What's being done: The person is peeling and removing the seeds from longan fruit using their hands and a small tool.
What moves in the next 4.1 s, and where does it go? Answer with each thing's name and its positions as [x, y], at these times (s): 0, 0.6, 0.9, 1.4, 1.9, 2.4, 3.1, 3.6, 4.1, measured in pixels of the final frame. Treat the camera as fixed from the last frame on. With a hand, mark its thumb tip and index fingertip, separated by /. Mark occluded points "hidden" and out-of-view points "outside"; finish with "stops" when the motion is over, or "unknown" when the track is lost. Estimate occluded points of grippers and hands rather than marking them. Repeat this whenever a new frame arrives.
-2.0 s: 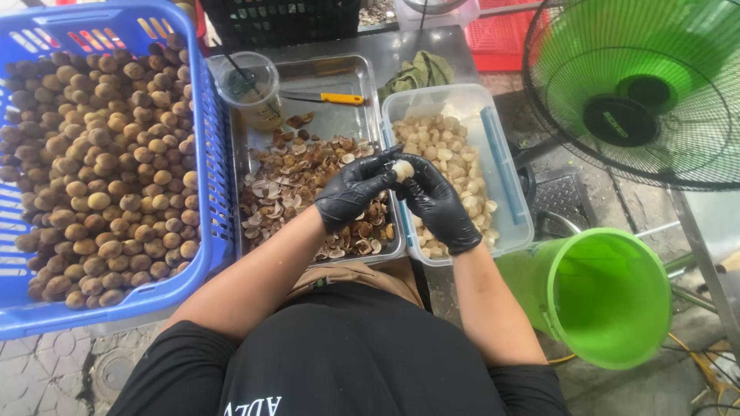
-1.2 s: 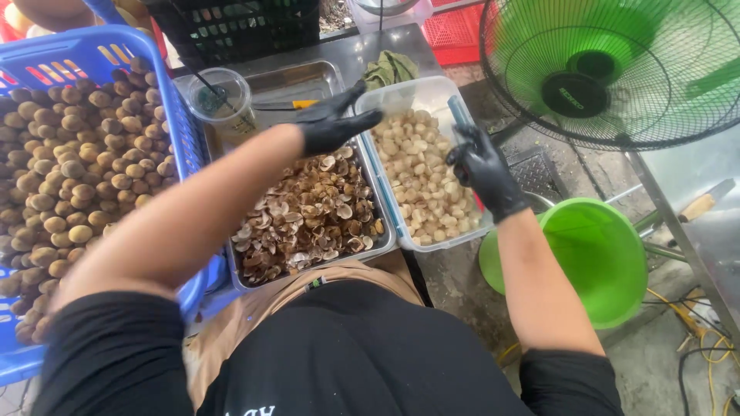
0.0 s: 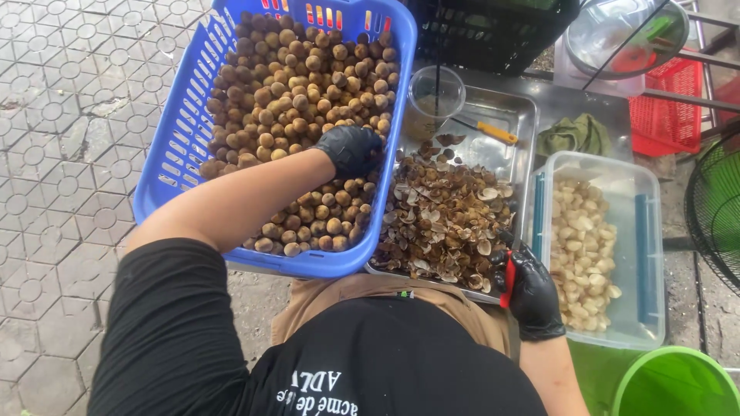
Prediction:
small red-handled pitting knife: [508, 275] [488, 253] [474, 238] hidden hidden hidden hidden [497, 255] [493, 254]
longan fruit: hidden [418, 180] [458, 206] [470, 214] [468, 218] [457, 209] [453, 225] [455, 219] [459, 230]
left hand: [378, 164]/[376, 155] [412, 194]/[424, 170] [447, 210]/[461, 193] [456, 215]/[466, 212] [460, 218]/[469, 199] [455, 226]/[460, 198] [456, 243]/[456, 217] [453, 236]/[451, 207] [458, 249]/[460, 222]
right hand: [518, 251]/[502, 232] [475, 245]/[464, 227] [473, 251]/[483, 214] [477, 251]/[489, 217] [479, 250]/[486, 221] [499, 253]/[481, 220] [474, 264]/[460, 228] [470, 246]/[477, 209] [470, 248]/[476, 233]

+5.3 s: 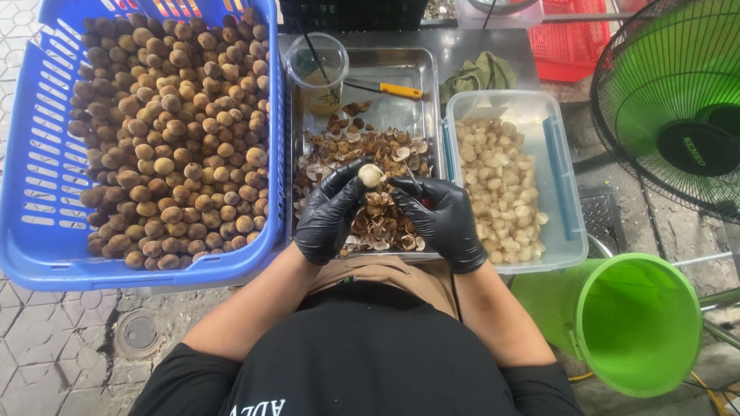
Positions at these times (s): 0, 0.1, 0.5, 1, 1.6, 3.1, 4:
small red-handled pitting knife: [423, 196] [418, 198] [411, 188] [409, 193] [412, 198] [422, 211] hidden
longan fruit: [370, 174] [372, 174] [371, 176] [368, 176] [377, 187] [391, 169] [476, 171]
left hand: [362, 184]/[368, 165] [365, 186]/[368, 165] [366, 188]/[364, 171] [366, 185]/[369, 166] [374, 199]/[354, 141] [387, 181]/[393, 158] [465, 175]/[467, 158]
right hand: [396, 198]/[395, 183] [386, 197]/[385, 180] [385, 189]/[386, 180] [384, 197]/[388, 189] [380, 203]/[384, 171] [421, 200]/[416, 169] [467, 198]/[476, 169]

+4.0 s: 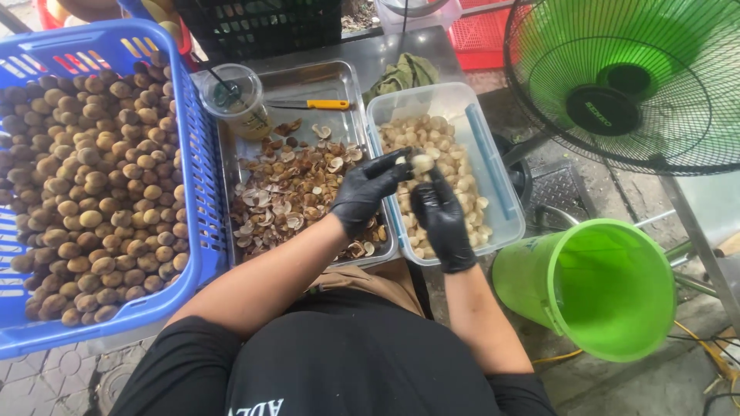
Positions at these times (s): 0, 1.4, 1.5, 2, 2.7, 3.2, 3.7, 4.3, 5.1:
small red-handled pitting knife: hidden hidden hidden hidden [397, 224] [365, 215] [322, 204] hidden hidden
longan fruit: hidden hidden hidden hidden [194, 211] [280, 197] [312, 187] [314, 193] [306, 202]
left hand: [407, 170]/[410, 153] [217, 193]/[225, 190] [194, 209]/[204, 207] [175, 267]/[178, 261] [199, 230]/[199, 206] [279, 207]/[280, 171] [303, 190]/[318, 167] [304, 199]/[311, 176] [304, 217]/[297, 187]
right hand: [417, 191]/[420, 162] [444, 209]/[452, 163] [441, 203]/[447, 159] [394, 199]/[397, 152] [388, 210]/[387, 172] [330, 228]/[320, 185] [333, 218]/[322, 180] [337, 214]/[328, 185] [345, 236]/[330, 203]

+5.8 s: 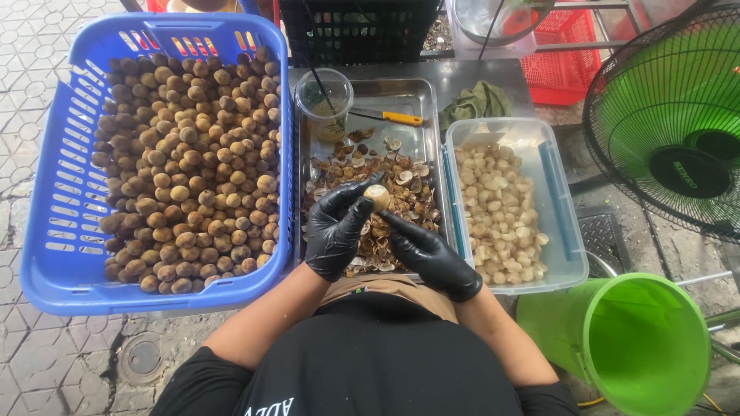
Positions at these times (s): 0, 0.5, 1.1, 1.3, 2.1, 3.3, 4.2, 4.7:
small red-handled pitting knife: hidden [423, 222] [425, 216] [415, 253] [421, 248] hidden hidden hidden
longan fruit: [376, 196] [386, 204] [391, 206] [392, 205] [386, 196] [390, 200] [388, 197] [375, 174]
left hand: [369, 206]/[372, 186] [388, 220]/[382, 194] [376, 205]/[387, 187] [376, 201]/[394, 197] [372, 199]/[386, 185] [388, 201]/[394, 191] [388, 206]/[392, 177] [368, 174]/[381, 156]
right hand: [395, 243]/[382, 212] [402, 216]/[405, 201] [409, 213]/[405, 209] [410, 212]/[408, 207] [425, 203]/[431, 209] [399, 208]/[408, 191] [408, 197]/[404, 191] [418, 196]/[418, 173]

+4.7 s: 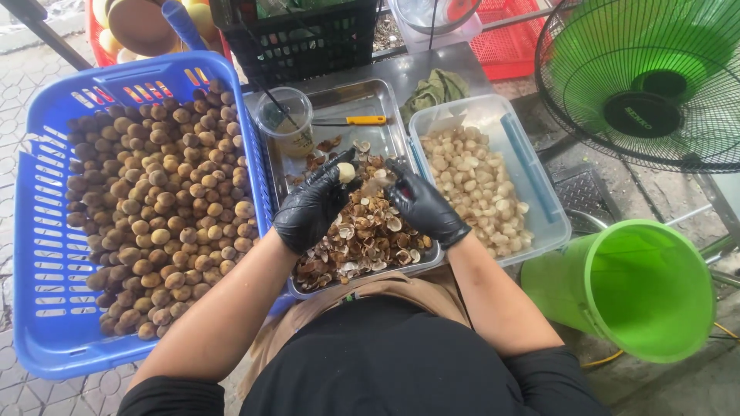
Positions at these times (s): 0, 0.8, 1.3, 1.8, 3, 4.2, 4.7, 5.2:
small red-handled pitting knife: hidden [444, 195] [480, 207] [508, 216] [371, 248] hidden [396, 285] [302, 220]
longan fruit: [345, 172] [434, 175] [460, 175] hidden hidden hidden hidden hidden
longan fruit: hidden hidden hidden hidden hidden [190, 235] [288, 202] [248, 204]
left hand: [337, 173]/[348, 154] [427, 179]/[433, 160] [449, 176]/[456, 166] [442, 151]/[446, 146] [195, 329]/[221, 265] [186, 245]/[189, 222] [280, 208]/[291, 195] [249, 222]/[247, 190]
right hand: [392, 185]/[388, 163] [444, 204]/[443, 167] [460, 195]/[468, 167] [516, 188]/[515, 165] [358, 230]/[346, 209] [379, 262]/[368, 226] [384, 309]/[358, 289] [296, 232]/[284, 189]

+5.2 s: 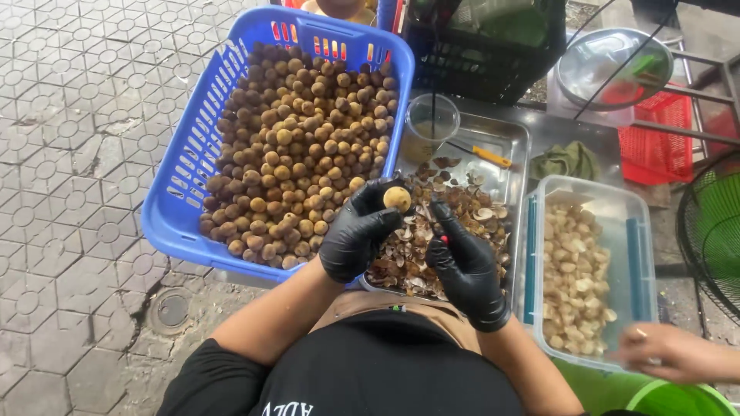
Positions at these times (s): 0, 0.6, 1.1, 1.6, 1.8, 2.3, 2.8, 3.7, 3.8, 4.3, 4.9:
small red-handled pitting knife: [443, 237] hidden hidden [458, 271] hidden hidden hidden [447, 201] [459, 204] [436, 198] [439, 193]
longan fruit: [397, 199] [403, 213] [407, 213] [418, 199] [411, 192] [401, 195] [389, 173] [380, 166] [371, 160] [395, 177] [400, 187]
left hand: [394, 215]/[399, 185] [405, 227]/[401, 199] [403, 218]/[412, 195] [415, 216]/[425, 180] [411, 212]/[420, 179] [401, 211]/[410, 178] [386, 181]/[393, 158] [375, 167]/[392, 158] [364, 161]/[382, 153] [390, 183]/[397, 164] [383, 179]/[405, 168]
right hand: [432, 245]/[439, 202] [417, 237]/[419, 205] [459, 230]/[466, 197] [452, 238]/[435, 219] [446, 228]/[430, 200] [424, 225]/[414, 201] [418, 214]/[421, 184] [427, 198]/[426, 190] [445, 198]/[443, 198] [412, 186]/[412, 175] [416, 183]/[414, 179]

